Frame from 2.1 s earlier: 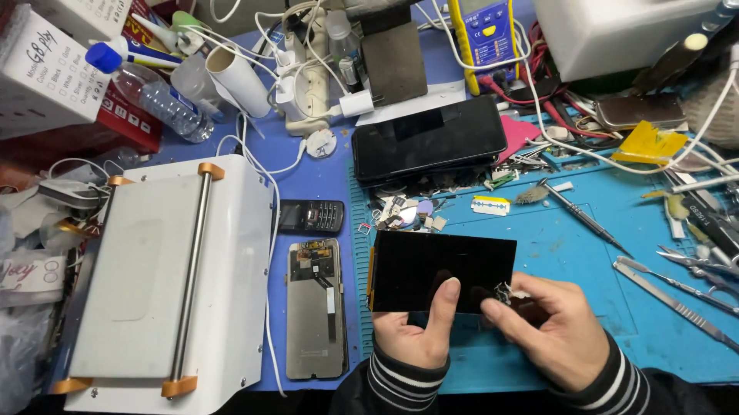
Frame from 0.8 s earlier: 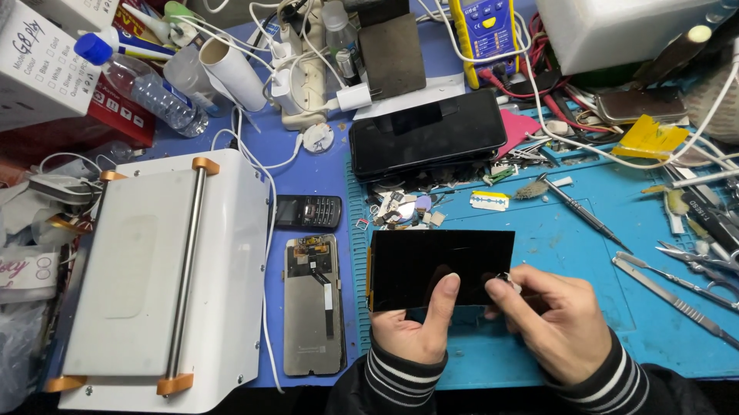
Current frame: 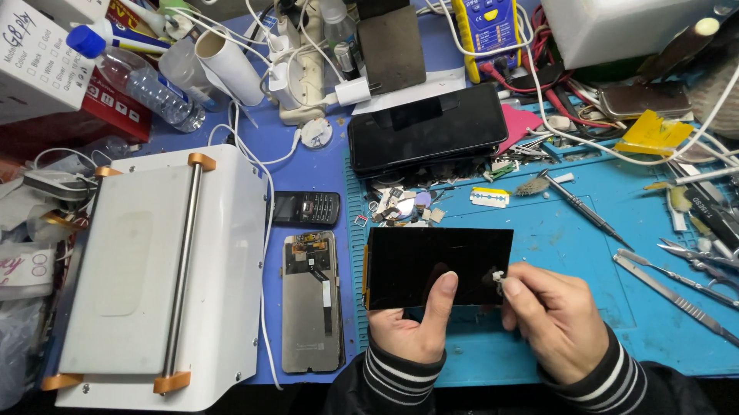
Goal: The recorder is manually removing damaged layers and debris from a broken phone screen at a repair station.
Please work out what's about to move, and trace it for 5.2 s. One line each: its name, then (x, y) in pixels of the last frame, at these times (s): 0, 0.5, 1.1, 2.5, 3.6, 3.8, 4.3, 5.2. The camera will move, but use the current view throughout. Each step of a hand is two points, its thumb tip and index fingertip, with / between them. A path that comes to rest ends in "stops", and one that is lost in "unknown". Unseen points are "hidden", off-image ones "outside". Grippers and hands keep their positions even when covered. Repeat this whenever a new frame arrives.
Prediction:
black phone display panel: (439, 267) (440, 270) (441, 270) (422, 264) (440, 278) (438, 271) (437, 271) (420, 264)
crumpled wad of adhesive film: (499, 279) (501, 275) (508, 286) (493, 280) (499, 299) (500, 303) (497, 298) (492, 289)
left hand: (451, 278)/(446, 281) (451, 281)/(446, 283) (451, 281)/(447, 287) (438, 276)/(432, 290) (452, 285)/(443, 273) (446, 280)/(444, 300) (446, 280)/(443, 296) (431, 272)/(432, 294)
right hand: (510, 285)/(490, 283) (496, 287)/(495, 306) (493, 298)/(499, 315) (527, 288)/(498, 282) (507, 284)/(488, 300) (506, 289)/(476, 286) (501, 288)/(488, 304) (501, 296)/(490, 303)

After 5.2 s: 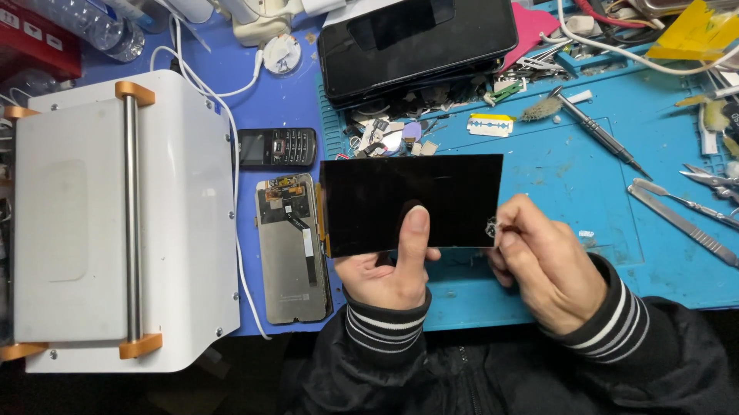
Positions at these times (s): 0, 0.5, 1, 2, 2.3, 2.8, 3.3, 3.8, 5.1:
black phone display panel: (411, 204) (424, 213) (420, 209) (427, 221) (424, 223) (416, 226) (416, 225) (424, 236) (407, 227)
crumpled wad of adhesive film: (493, 228) (496, 236) (499, 244) hidden hidden hidden hidden hidden hidden
left hand: (423, 213)/(425, 238) (436, 224)/(433, 240) (432, 222)/(428, 240) (474, 245)/(447, 192) (468, 229)/(464, 219) (469, 229)/(468, 226) (467, 228)/(463, 224) (476, 235)/(474, 233) (461, 225)/(462, 225)
right hand: (503, 236)/(491, 243) (499, 227)/(482, 246) (514, 245)/(481, 251) (508, 216)/(503, 245) (504, 219)/(500, 248) (498, 237)/(471, 241) (492, 233)/(490, 256) (501, 233)/(488, 255) (499, 229)/(473, 245)

